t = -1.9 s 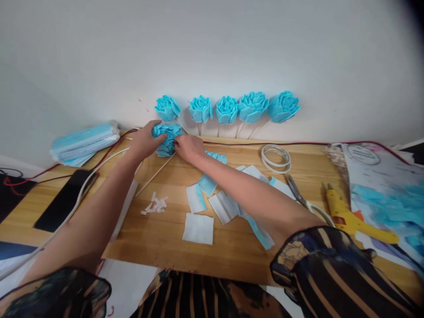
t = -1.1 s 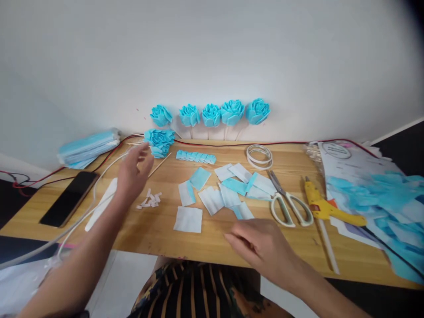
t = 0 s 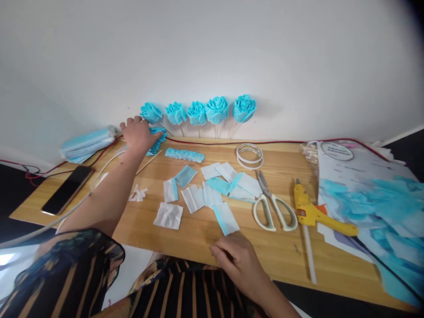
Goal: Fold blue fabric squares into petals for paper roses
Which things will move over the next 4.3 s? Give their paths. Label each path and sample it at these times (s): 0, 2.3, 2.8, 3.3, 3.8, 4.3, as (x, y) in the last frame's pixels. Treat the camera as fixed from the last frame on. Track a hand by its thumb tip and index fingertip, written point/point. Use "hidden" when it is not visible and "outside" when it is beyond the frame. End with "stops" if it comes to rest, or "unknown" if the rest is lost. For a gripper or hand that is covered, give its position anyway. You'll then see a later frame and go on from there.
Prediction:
blue fabric rose on a stick: (157, 134) (152, 134) (150, 134) stops
left hand: (165, 131)/(151, 125) (133, 116)/(147, 123) unknown
right hand: (213, 244)/(224, 265) (213, 237)/(216, 251) (215, 236)/(218, 252) (214, 239)/(212, 249) (291, 229)/(289, 214) (271, 212)/(280, 200)

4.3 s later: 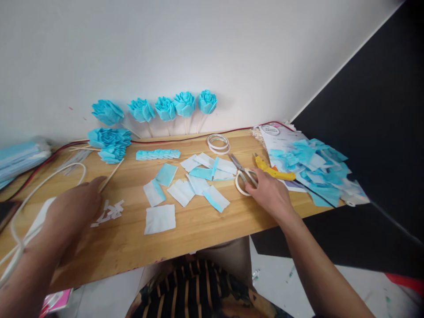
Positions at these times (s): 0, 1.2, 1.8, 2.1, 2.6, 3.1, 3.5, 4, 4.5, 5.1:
white-handled scissors: (242, 175) (254, 170) stops
blue and white fabric square: (216, 199) (216, 199) (216, 199) (216, 199) (216, 199) (216, 199) (216, 199) (211, 197) (173, 171) (172, 174)
large white fabric square: (160, 219) (160, 219) (160, 219) (160, 219) (160, 219) (162, 224) (141, 236) stops
white fabric square with blue edge: (154, 193) (154, 193) (154, 193) (154, 193) (148, 183) (151, 187) (137, 192) (117, 199) stops
white fabric square: (181, 192) (181, 192) (181, 192) (181, 192) (185, 200) hidden hidden hidden hidden hidden
white and blue fabric square: (190, 163) (186, 163) (187, 163) (186, 165) (181, 166) (179, 168) (144, 168) (139, 168) stops
left hand: (103, 192)/(109, 183) (139, 216)/(150, 206) (156, 166)/(164, 161) (160, 169)/(167, 166) (190, 192)/(197, 184) (190, 199)/(196, 186) (156, 193)/(160, 174) (188, 189)/(193, 175) (176, 171)/(171, 154) (172, 177)/(172, 158)
right hand: (250, 182)/(252, 171) (213, 176)/(201, 164) (198, 154)/(188, 150) (199, 159)/(188, 154) (203, 155)/(192, 148) (203, 156)/(193, 150) (203, 162)/(195, 153) (214, 192)/(214, 195) (177, 173)/(172, 166) (176, 164)/(174, 158)

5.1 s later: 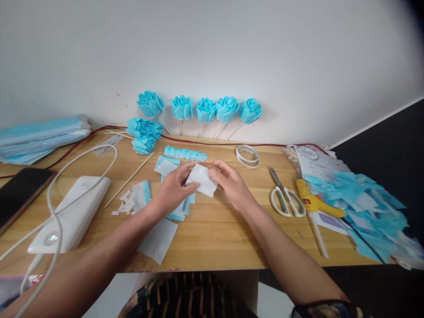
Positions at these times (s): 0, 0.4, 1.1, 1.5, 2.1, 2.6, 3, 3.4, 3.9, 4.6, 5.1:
blue and white fabric square: (202, 180) (208, 176) (220, 186) stops
blue and white fabric square: hidden hidden hidden (178, 196) (191, 187) (205, 176) (218, 167) (205, 173) (205, 172) (209, 164) (197, 172)
left hand: (201, 183)/(203, 163) (202, 185)/(203, 161) (193, 174)/(194, 160) (183, 163)/(187, 154) (184, 158)/(198, 161) (198, 173)/(194, 156) (187, 173)/(191, 159) (201, 176)/(195, 184) (197, 174)/(191, 181) (194, 166)/(203, 170) (197, 174)/(196, 161)
right hand: (209, 172)/(205, 163) (212, 170)/(211, 158) (222, 179)/(216, 167) (202, 187)/(193, 184) (200, 185)/(201, 187) (210, 171)/(210, 174) (222, 163)/(222, 166) (211, 170)/(212, 173) (211, 170)/(213, 172) (213, 173)/(210, 173) (216, 169)/(213, 152)

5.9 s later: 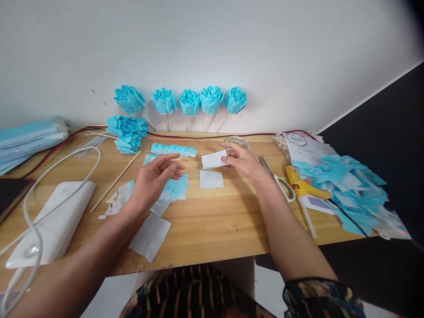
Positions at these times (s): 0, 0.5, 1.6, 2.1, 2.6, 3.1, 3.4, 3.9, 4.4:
blue and white fabric square: (176, 185) (176, 185) (173, 182) (186, 167) (178, 160) (192, 158) (188, 162) (225, 137) (221, 148)
left hand: (180, 165)/(181, 156) (182, 165)/(182, 158) (169, 161)/(172, 159) (186, 169)/(177, 147) (172, 162)/(169, 147) (168, 158)/(168, 150) (174, 158)/(178, 158) (178, 167)/(177, 172) (173, 161)/(173, 167)
right hand: (222, 159)/(218, 145) (220, 161)/(218, 146) (184, 175)/(182, 176) (191, 165)/(195, 160) (204, 164)/(192, 142) (200, 157)/(202, 159) (198, 159)/(199, 162) (231, 138)/(232, 141) (228, 146)/(230, 151)

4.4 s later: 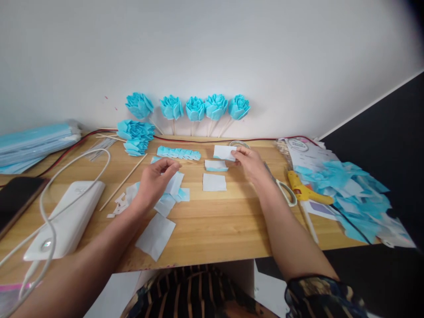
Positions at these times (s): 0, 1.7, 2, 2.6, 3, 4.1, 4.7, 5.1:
blue and white fabric square: (225, 153) (214, 154) stops
blue and white fabric square: (174, 184) (174, 184) (174, 184) (183, 167) (195, 165) (195, 168) (191, 172) (195, 183)
left hand: (179, 164)/(179, 170) (157, 225)/(178, 233) (152, 206)/(167, 206) (159, 172)/(160, 159) (192, 164)/(188, 146) (191, 170)/(186, 145) (188, 166)/(179, 143) (193, 178)/(193, 152)
right hand: (231, 151)/(233, 155) (217, 155)/(208, 149) (187, 176)/(179, 175) (192, 166)/(193, 170) (204, 165)/(205, 169) (200, 172)/(198, 165) (199, 174)/(194, 161) (225, 166)/(220, 163)

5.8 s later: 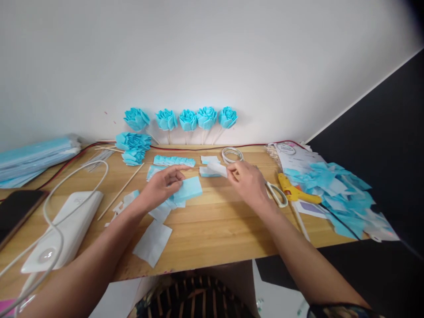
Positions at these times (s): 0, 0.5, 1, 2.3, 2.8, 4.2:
blue and white fabric square: (218, 169) (210, 184) stops
blue and white fabric square: (210, 160) (210, 160) (210, 160) (210, 151) (209, 156) (206, 153)
blue and white fabric square: (189, 188) (189, 190) (212, 202) stops
left hand: (186, 185)/(191, 170) (185, 185)/(192, 174) (201, 197)/(217, 196) stops
right hand: (229, 173)/(226, 176) (216, 193)/(213, 191) (221, 177)/(217, 176) (219, 154)/(217, 155) (215, 151)/(210, 147) (217, 148)/(210, 145)

